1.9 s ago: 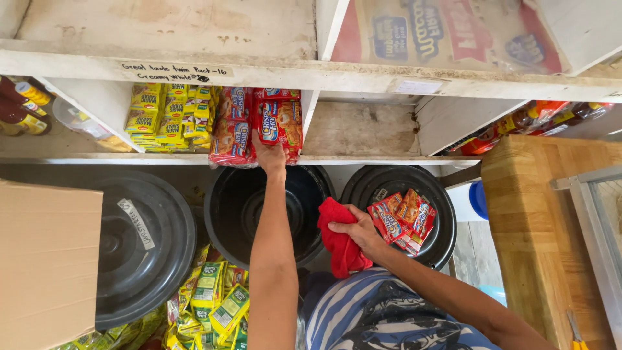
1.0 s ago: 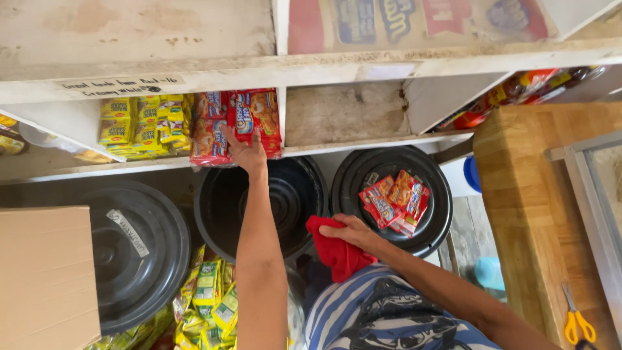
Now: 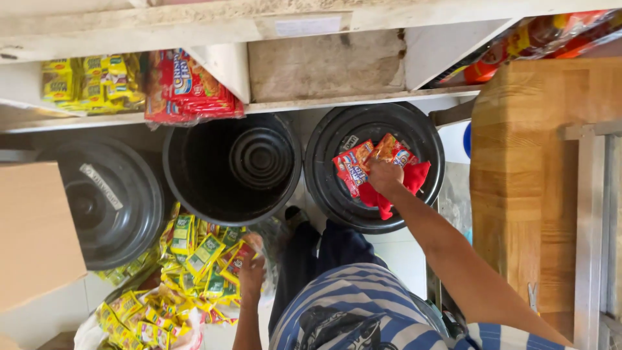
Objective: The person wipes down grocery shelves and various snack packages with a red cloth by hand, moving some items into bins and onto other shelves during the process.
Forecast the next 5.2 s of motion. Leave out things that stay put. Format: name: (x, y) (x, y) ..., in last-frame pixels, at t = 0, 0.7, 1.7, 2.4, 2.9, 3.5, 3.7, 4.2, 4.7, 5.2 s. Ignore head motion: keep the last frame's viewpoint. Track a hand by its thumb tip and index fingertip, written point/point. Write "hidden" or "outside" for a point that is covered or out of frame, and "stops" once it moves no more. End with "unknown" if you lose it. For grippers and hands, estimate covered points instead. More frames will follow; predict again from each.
red cloth: (400, 187) (356, 227) (277, 209) (235, 184) (264, 193) (239, 224) (203, 234) (209, 213) (210, 196) (195, 193)
bunch of red Crispy Fry packets: (356, 167) (309, 203) (242, 199) (234, 229) (221, 205) (203, 235) (204, 241) (201, 237) (191, 229) (206, 244)
left hand: (261, 261)/(257, 255) (290, 191)/(302, 179) (230, 196)/(246, 165) (211, 211)/(229, 187) (197, 208)/(206, 191) (161, 241)/(182, 194) (159, 234)/(196, 189) (161, 250)/(179, 200) (151, 247)/(165, 198) (175, 257)/(187, 202)
right hand: (376, 173)/(376, 164) (332, 226)/(328, 220) (272, 213)/(266, 192) (227, 188)/(224, 169) (250, 199)/(245, 172) (232, 236)/(226, 203) (197, 267)/(186, 229) (205, 242)/(199, 210) (214, 221)/(203, 198) (185, 207)/(191, 187)

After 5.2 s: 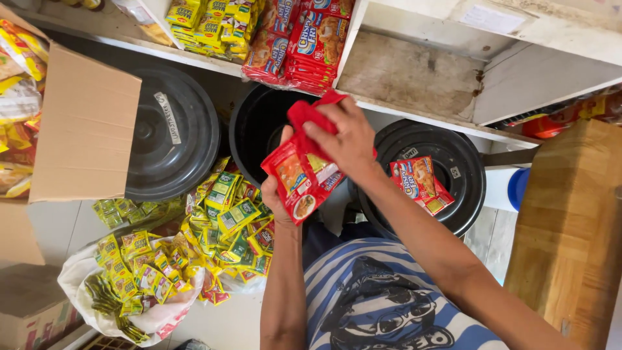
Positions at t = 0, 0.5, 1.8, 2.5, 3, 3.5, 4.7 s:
red cloth: (316, 122) (306, 125) (348, 136) (357, 153) (341, 164) (316, 165) (434, 15)
bunch of red Crispy Fry packets: (302, 175) (308, 186) (296, 181) (269, 174) (271, 160) (264, 155) (279, 19)
left hand: (267, 178)/(285, 137) (272, 175)/(290, 149) (272, 167)/(297, 157) (240, 169)/(272, 152) (275, 161)/(281, 150) (283, 155)/(286, 144) (321, 37)/(301, 24)
right hand: (304, 131)/(312, 117) (293, 142)/(300, 124) (327, 133)/(330, 105) (348, 157)/(348, 133) (323, 151)/(331, 140) (300, 161)/(314, 132) (411, 12)/outside

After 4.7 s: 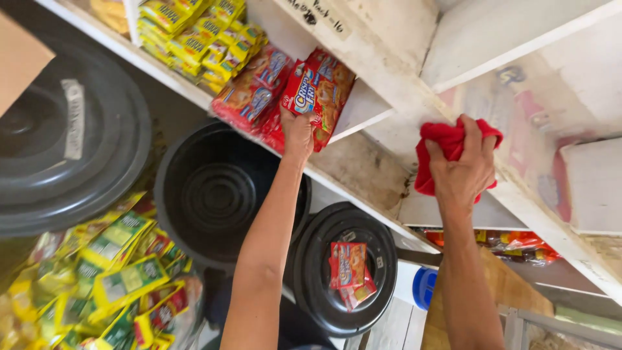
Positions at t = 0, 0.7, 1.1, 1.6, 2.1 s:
red cloth: (451, 156) (445, 147) (445, 146) (451, 146) (430, 166)
bunch of red Crispy Fry packets: (313, 95) (310, 94) (308, 97) (312, 100) (337, 120)
left hand: (315, 115)/(298, 95) (340, 96)/(326, 75) (334, 106)/(329, 85) (332, 103)/(332, 88) (259, 209)/(253, 189)
right hand: (428, 143)/(462, 117) (421, 135)/(459, 113) (419, 135)/(456, 113) (424, 137)/(461, 113) (411, 173)/(434, 146)

